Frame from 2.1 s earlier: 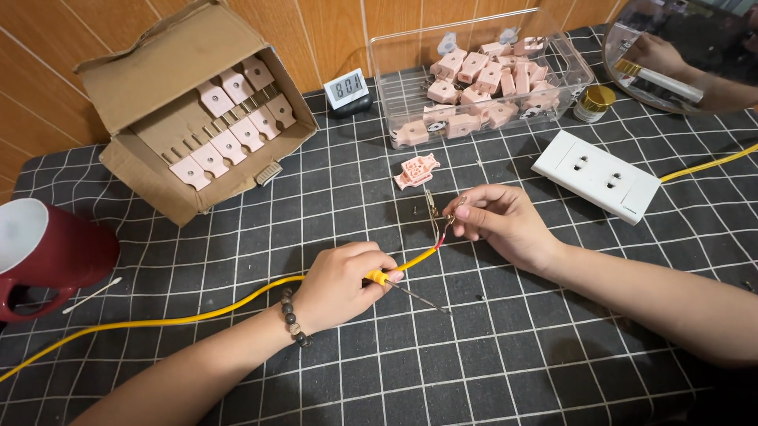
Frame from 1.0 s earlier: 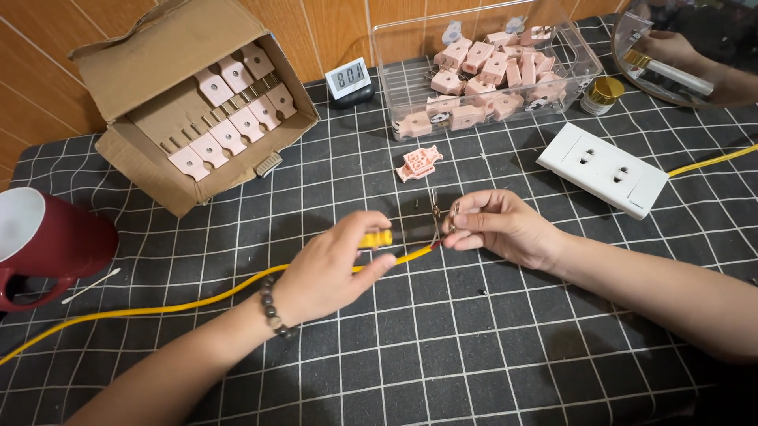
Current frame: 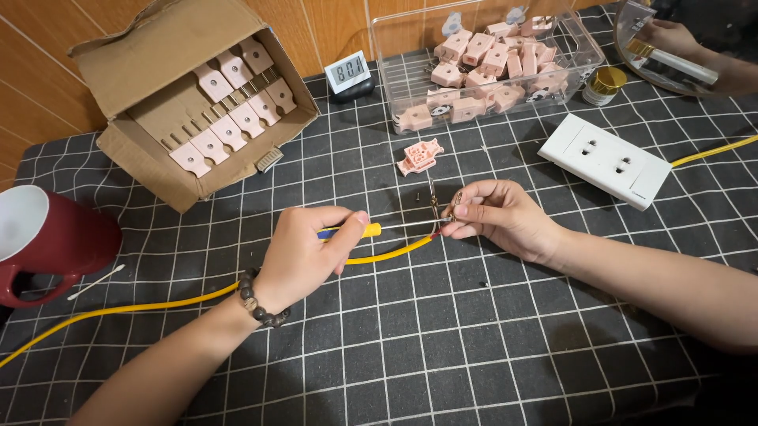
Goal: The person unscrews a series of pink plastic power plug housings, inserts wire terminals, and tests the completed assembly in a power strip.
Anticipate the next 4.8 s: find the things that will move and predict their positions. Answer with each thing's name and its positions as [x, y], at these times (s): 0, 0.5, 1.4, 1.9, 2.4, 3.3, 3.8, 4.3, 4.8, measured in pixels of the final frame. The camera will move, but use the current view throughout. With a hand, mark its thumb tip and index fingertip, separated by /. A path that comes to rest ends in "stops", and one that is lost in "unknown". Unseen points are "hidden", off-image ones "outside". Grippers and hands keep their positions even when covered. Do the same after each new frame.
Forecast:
yellow and blue screwdriver: [371, 230] [370, 219] [377, 223] [377, 227] [355, 189] [325, 189] stops
yellow cable with metal prongs: [227, 289] [223, 290] [228, 287] [229, 285] [202, 295] [225, 311] [225, 310] [227, 303] [235, 296]
pink plug housing base half: [418, 163] [418, 163] [418, 163] [418, 163] [418, 163] [418, 163] [413, 165] [432, 169] [432, 183]
left hand: [361, 218]/[369, 241] [370, 225]/[387, 217] [374, 232]/[387, 225] [378, 233]/[391, 227] [355, 199]/[357, 186] [404, 254]/[408, 259] [400, 248]/[404, 253] [396, 241]/[400, 244] [396, 246]/[417, 216]
right hand: [456, 210]/[451, 208] [456, 208]/[452, 207] [455, 209]/[451, 208] [455, 209]/[451, 209] [453, 211]/[449, 210] [435, 196]/[428, 189] [427, 166]/[426, 161] [426, 171]/[424, 156] [424, 198]/[412, 180]

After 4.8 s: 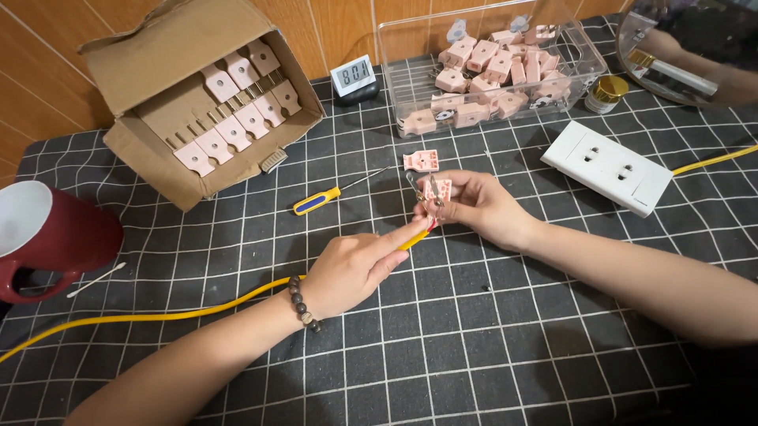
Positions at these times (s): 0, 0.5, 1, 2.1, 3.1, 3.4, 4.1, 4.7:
yellow cable with metal prongs: [239, 302] [241, 304] [241, 307] [261, 284] [314, 279] [309, 272] [274, 273] [343, 271]
pink plug housing base half: [438, 191] [436, 199] [435, 202] [433, 202] [440, 212] [437, 212] [442, 204] [449, 203]
pink plug housing cover half: [422, 161] [422, 161] [422, 161] [422, 161] [422, 161] [422, 161] [380, 200] [436, 206]
left hand: [402, 254]/[423, 223] [399, 252]/[425, 235] [400, 253]/[424, 237] [401, 253]/[421, 235] [436, 185]/[447, 180] [414, 185]/[424, 162] [381, 198]/[380, 176] [434, 226]/[437, 193]
right hand: [430, 205]/[418, 187] [432, 212]/[413, 189] [429, 205]/[413, 198] [426, 194]/[410, 192] [425, 209]/[415, 214] [425, 209]/[412, 211] [433, 196]/[417, 202] [430, 199]/[420, 202]

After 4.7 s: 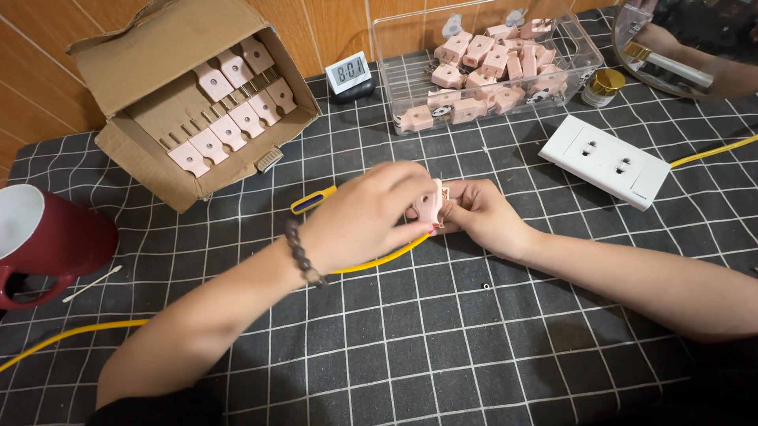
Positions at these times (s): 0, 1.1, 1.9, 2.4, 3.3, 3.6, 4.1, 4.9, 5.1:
yellow cable with metal prongs: [339, 271] [161, 318] [244, 302] [318, 309] [332, 283] [332, 283] [191, 307] [327, 282] [156, 318]
pink plug housing base half: [443, 201] hidden [426, 265] [422, 308] [433, 221] [431, 221] [418, 343] [432, 216] [436, 210]
pink plug housing cover half: [428, 205] hidden [425, 258] [421, 300] [431, 219] [430, 219] [420, 338] [430, 216] [431, 208]
left hand: [428, 224]/[431, 191] [442, 227]/[449, 195] [459, 329]/[444, 333] [425, 216]/[427, 212] [417, 214]/[417, 190] [420, 218]/[413, 183] [410, 227]/[428, 210] [405, 196]/[413, 188] [424, 217]/[431, 209]
right hand: [424, 198]/[414, 201] [425, 210]/[418, 197] [424, 281]/[414, 251] [432, 308]/[409, 270] [422, 232]/[416, 209] [420, 227]/[417, 219] [427, 342]/[417, 333] [423, 232]/[424, 227] [421, 221]/[421, 216]

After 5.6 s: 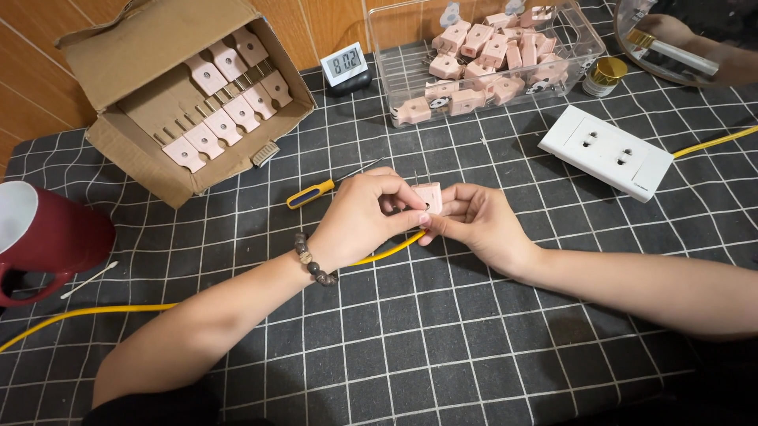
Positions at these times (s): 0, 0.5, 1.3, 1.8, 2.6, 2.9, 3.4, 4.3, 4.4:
yellow and blue screwdriver: [324, 187] [324, 187] [324, 187] [324, 187] [324, 149] [373, 228] [374, 240] hidden hidden
yellow cable with metal prongs: [171, 306] [161, 305] [164, 305] [167, 303] [233, 286] [121, 315] [135, 314] [230, 285] [230, 285]
left hand: [420, 218]/[421, 208] [430, 221]/[423, 189] [430, 217]/[423, 203] [426, 206]/[425, 198] [329, 170]/[355, 144] [367, 259]/[376, 220] [387, 243]/[317, 272] [422, 255]/[398, 198] [401, 242]/[386, 232]
right hand: [418, 222]/[419, 207] [418, 227]/[419, 211] [418, 230]/[419, 214] [419, 225]/[420, 212] [430, 216]/[426, 206] [429, 219]/[428, 213] [429, 222]/[432, 216] [423, 229]/[424, 217] [423, 228]/[425, 218]

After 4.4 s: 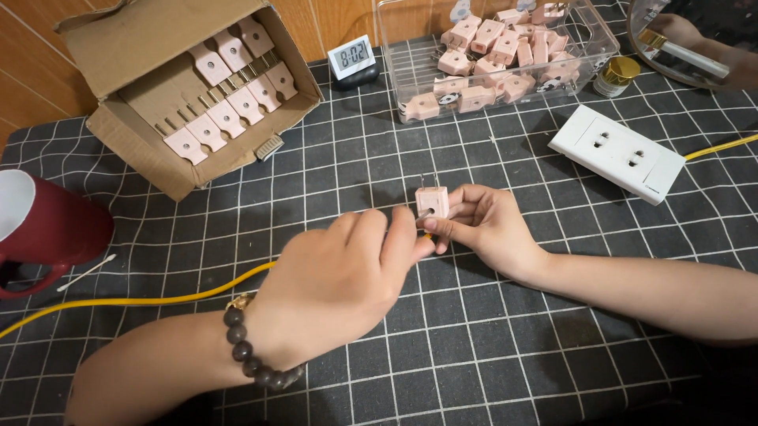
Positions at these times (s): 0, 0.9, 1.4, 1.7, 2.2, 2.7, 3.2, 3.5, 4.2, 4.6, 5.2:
yellow and blue screwdriver: hidden [389, 222] [413, 243] [409, 240] [404, 236] [399, 232] [406, 216] [418, 238] [411, 236] [379, 192] [354, 158]
yellow cable with metal prongs: [235, 282] [232, 281] [233, 281] [234, 282] [235, 280] [190, 296] [232, 281] [235, 278] [237, 279] [237, 279] [264, 264]
pink plug housing cover half: [430, 205] [435, 198] [432, 196] [434, 196] [432, 195] [434, 196] [437, 194] [433, 197] [433, 193] stops
left hand: [411, 242]/[396, 232] [407, 231]/[425, 190] [423, 243]/[448, 234] [434, 248]/[444, 236] [425, 240]/[438, 219] [403, 243]/[357, 262] [404, 231]/[367, 249] [418, 255]/[420, 228] [434, 249]/[427, 207] [434, 240]/[433, 227] [353, 167]/[354, 157]
right hand: [429, 228]/[432, 218] [432, 218]/[433, 210] [432, 217]/[433, 205] [433, 216]/[434, 206] [432, 216]/[432, 206] [434, 220]/[435, 208] [435, 217]/[439, 209] [435, 218]/[437, 209] [434, 216]/[435, 209] [435, 211]/[433, 206] [448, 187]/[428, 186]

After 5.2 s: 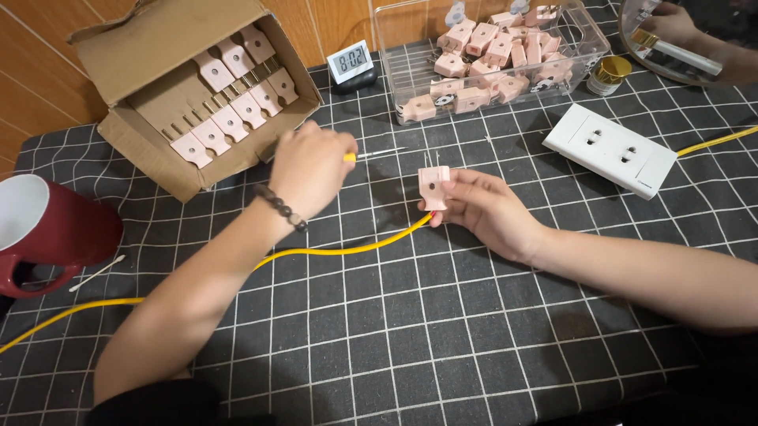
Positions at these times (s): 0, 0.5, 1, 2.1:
yellow cable with metal prongs: [265, 260] [248, 269] [248, 271] [233, 284]
pink plug housing base half: [439, 187] [473, 171] [436, 208] [420, 218]
pink plug housing cover half: [431, 187] [464, 169] [428, 206] [413, 218]
white power strip: [610, 150] [610, 150] [610, 150] [430, 240]
left hand: [352, 167]/[352, 157] [456, 276]/[465, 263] [431, 218]/[434, 184] [421, 230]/[432, 198]
right hand: [443, 184]/[424, 183] [474, 164]/[441, 165] [437, 176]/[434, 227] [432, 275]/[424, 205]

